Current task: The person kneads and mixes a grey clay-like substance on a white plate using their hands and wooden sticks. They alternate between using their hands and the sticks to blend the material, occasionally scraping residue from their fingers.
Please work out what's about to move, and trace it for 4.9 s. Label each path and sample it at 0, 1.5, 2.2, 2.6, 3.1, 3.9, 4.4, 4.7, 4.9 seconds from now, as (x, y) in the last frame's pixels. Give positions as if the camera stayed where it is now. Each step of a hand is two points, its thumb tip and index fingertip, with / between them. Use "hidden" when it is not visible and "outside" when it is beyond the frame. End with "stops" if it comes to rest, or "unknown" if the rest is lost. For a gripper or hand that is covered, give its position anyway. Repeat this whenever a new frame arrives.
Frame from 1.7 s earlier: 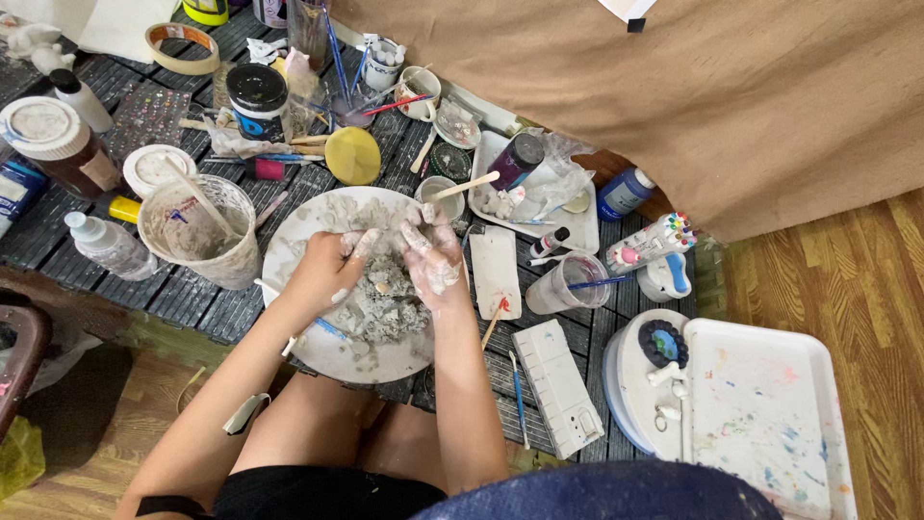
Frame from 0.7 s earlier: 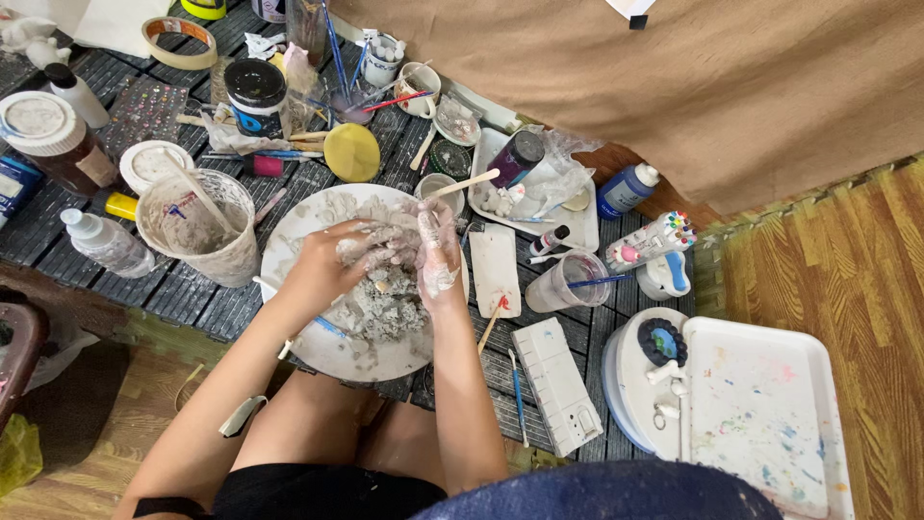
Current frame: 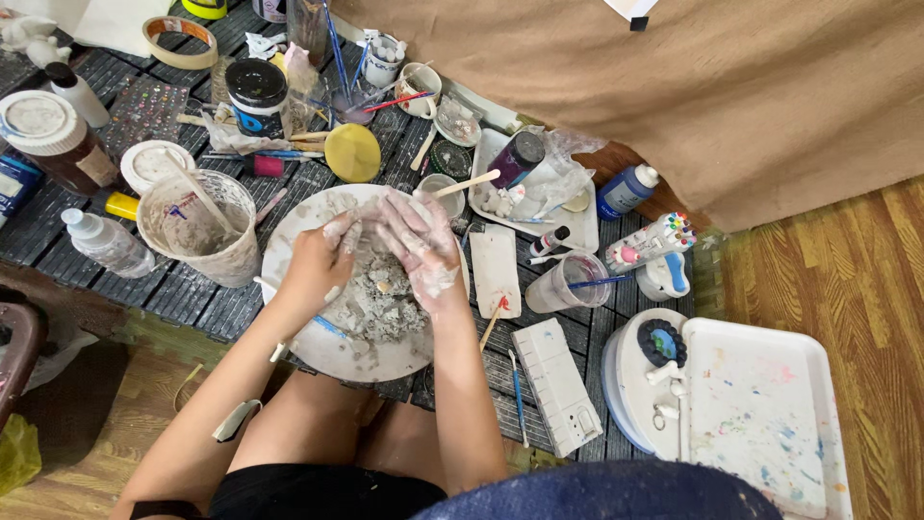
left hand: (355, 243)/(359, 216) (391, 202)/(394, 178) (369, 230)/(377, 216) (377, 220)/(369, 222) (373, 230)/(384, 218) (365, 263)/(393, 240) (349, 269)/(371, 240) (391, 269)/(396, 245) (387, 270)/(404, 253)
right hand: (411, 236)/(417, 196) (407, 161)/(399, 145) (429, 208)/(412, 191) (435, 233)/(433, 245) (432, 216)/(425, 224) (406, 250)/(404, 237) (435, 247)/(447, 206) (472, 233)/(443, 193) (480, 233)/(440, 190)

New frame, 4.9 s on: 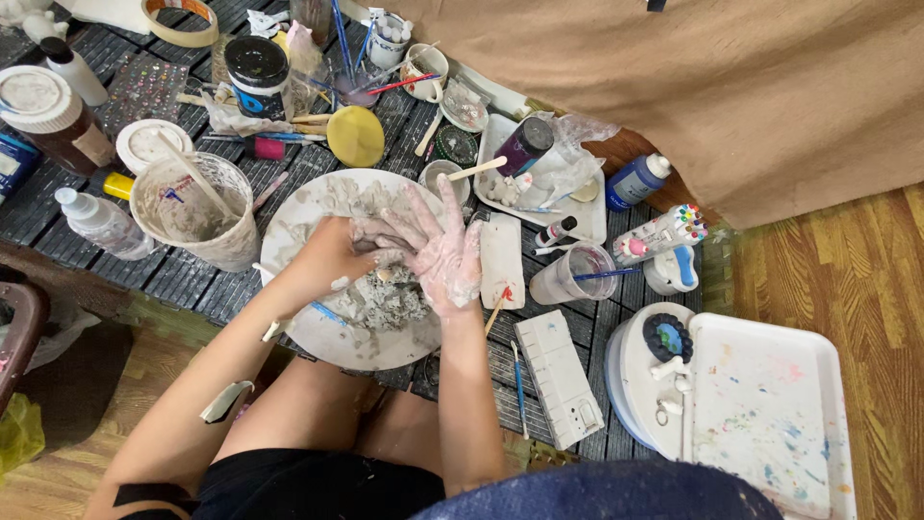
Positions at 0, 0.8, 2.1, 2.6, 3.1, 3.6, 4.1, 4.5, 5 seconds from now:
wooden craft stick: (385, 273) (385, 273) hidden (445, 253) (439, 314) (443, 320) (438, 318) (436, 327) (423, 338)
left hand: (387, 259)/(404, 242) (378, 252)/(392, 229) (357, 268)/(356, 236) (340, 285)/(342, 266) (336, 288)/(330, 268) (332, 275)/(327, 261) (275, 315)/(281, 283) (242, 346)/(249, 315) (306, 365)/(309, 349)
right hand: (484, 223)/(443, 177) (488, 218)/(442, 176) (405, 271)/(397, 254) (472, 238)/(459, 235) (464, 326)/(453, 319) (444, 332)/(447, 321) (458, 340)/(461, 338) (451, 349)/(456, 339) (426, 360)/(427, 345)

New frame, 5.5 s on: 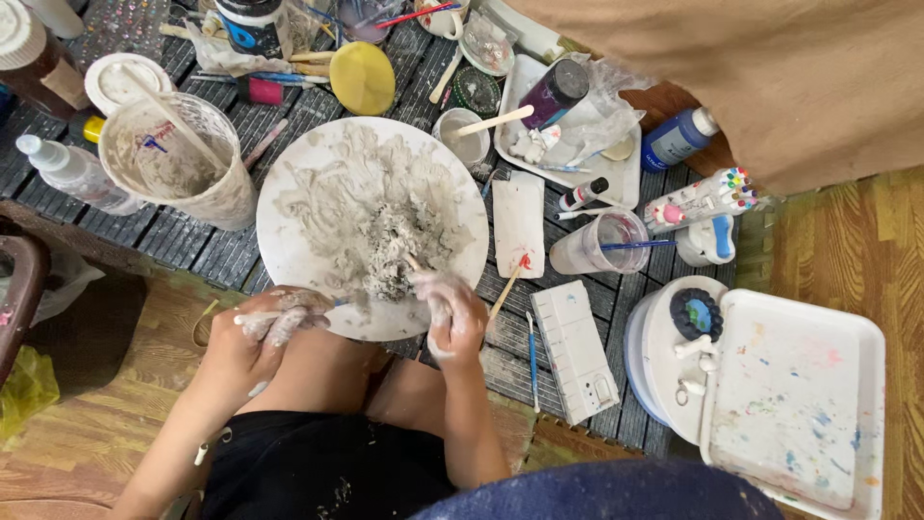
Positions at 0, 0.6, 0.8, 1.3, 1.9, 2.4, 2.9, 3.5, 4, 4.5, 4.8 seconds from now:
grey clay mixture: (400, 246) (388, 248) (373, 250) (354, 233) (359, 241) (353, 241) (347, 253) (352, 244) (355, 239) stops
wooden craft stick: (420, 272) (463, 249) (429, 265) (400, 260) (425, 280) (414, 267) (415, 256) (405, 266) (410, 262) (421, 273) (420, 272)
blue and white sculpting tool: (315, 308) (339, 283) (304, 281) (362, 279) (337, 282) (330, 292) (332, 309) (371, 305) (334, 298) (319, 306) (369, 297)
left hand: (294, 314)/(307, 304) (319, 302)/(328, 289) (283, 295)/(295, 290) (356, 307)/(364, 304) (308, 302)/(319, 305) (310, 310)/(323, 325) (325, 348)/(332, 353) (372, 370)/(354, 359) (318, 345)/(318, 337) (305, 349)/(296, 349) (354, 358)/(361, 341)
right hand: (439, 288)/(423, 281) (533, 224)/(505, 237) (469, 248)/(445, 244) (437, 239)/(422, 261) (489, 295)/(469, 291) (458, 288)/(450, 278) (465, 281)/(447, 270) (436, 288)/(429, 283) (457, 279)/(456, 270) (468, 287)/(473, 274) (462, 288)/(463, 278)

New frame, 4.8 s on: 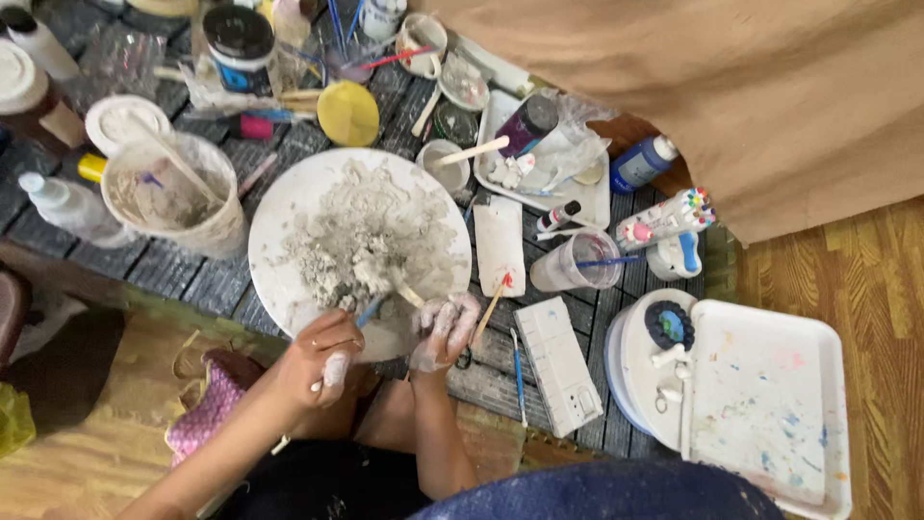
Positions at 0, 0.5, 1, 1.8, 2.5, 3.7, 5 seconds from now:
grey clay mixture: (354, 260) (356, 257) (356, 257) (348, 266) (353, 268) (365, 242) (368, 239)
wooden craft stick: (409, 293) (418, 277) (390, 264) (400, 266) (375, 246) (428, 269) (442, 244)
blue and white sculpting tool: (362, 315) (334, 305) (333, 307) (320, 323) (349, 322) (362, 285) (353, 256)
left hand: (346, 377)/(352, 359) (319, 356)/(324, 349) (311, 336)/(320, 347) (279, 309)/(291, 354) (314, 331)/(329, 340) (334, 299)/(352, 302) (323, 300)/(343, 288)
right hand: (449, 308)/(450, 298) (479, 290)/(483, 282) (463, 218)/(454, 210) (458, 263)/(456, 255) (421, 188)/(411, 182) (507, 243)/(497, 234) (506, 261)/(496, 251)

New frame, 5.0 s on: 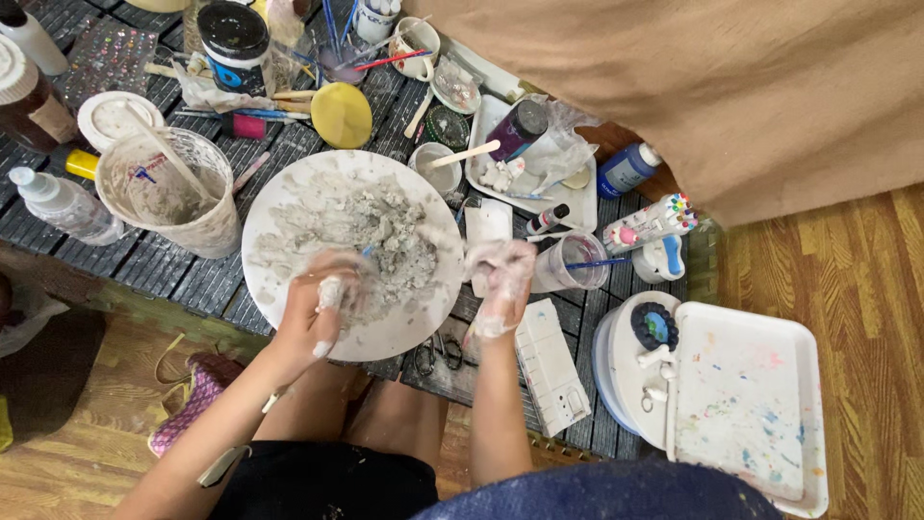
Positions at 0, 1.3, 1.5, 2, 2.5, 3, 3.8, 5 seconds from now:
grey clay mixture: (378, 238) (378, 264) (380, 262) (373, 250) (365, 252) (386, 262) stops
wooden craft stick: (450, 244) (417, 252) (419, 255) (421, 280) hidden hidden hidden hidden
blue and white sculpting tool: (364, 254) hidden hidden (348, 310) (345, 297) (343, 270) hidden hidden
left hand: (333, 298)/(353, 286) (328, 300)/(329, 321) (342, 290)/(370, 283) (362, 284)/(383, 286) (357, 291)/(365, 295) (359, 255)/(370, 237) (343, 230)/(355, 221) (338, 245)/(352, 242)
right hand: (514, 263)/(503, 252) (434, 219)/(421, 232) (444, 228)/(428, 241) (478, 283)/(454, 277) (385, 244)/(381, 249) (437, 229)/(427, 228) (428, 229)/(415, 235) (439, 232)/(431, 235)

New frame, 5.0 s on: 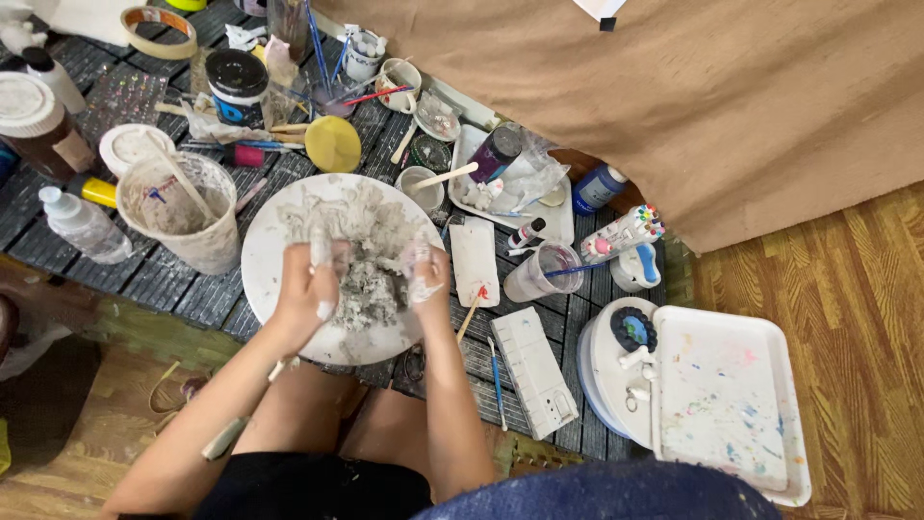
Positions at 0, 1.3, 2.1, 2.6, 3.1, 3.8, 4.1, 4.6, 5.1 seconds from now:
grey clay mixture: (367, 280) (379, 272) (369, 268) (361, 264) (356, 268) (341, 277) (341, 288) (350, 288) (347, 278)
wooden craft stick: hidden hidden (458, 294) (421, 282) (416, 291) (448, 287) (419, 316) (417, 302) hidden
blue and white sculpting tool: hidden hidden (292, 296) (281, 302) (287, 317) (246, 322) (226, 325) (192, 329) hidden
left hand: (324, 258)/(337, 256) (356, 243)/(372, 241) (321, 273)/(333, 267) (307, 275)/(322, 270) (315, 303)/(325, 278) (272, 320)/(287, 338) (213, 310)/(253, 330) (169, 286)/(234, 314) (264, 240)/(301, 253)
right hand: (419, 249)/(413, 253) (446, 266)/(428, 289) (516, 287)/(496, 313) (468, 279)/(454, 285) (465, 281)/(440, 305) (514, 298)/(486, 317) (490, 306)/(470, 322) (478, 282)/(459, 285) (406, 270)/(392, 289)

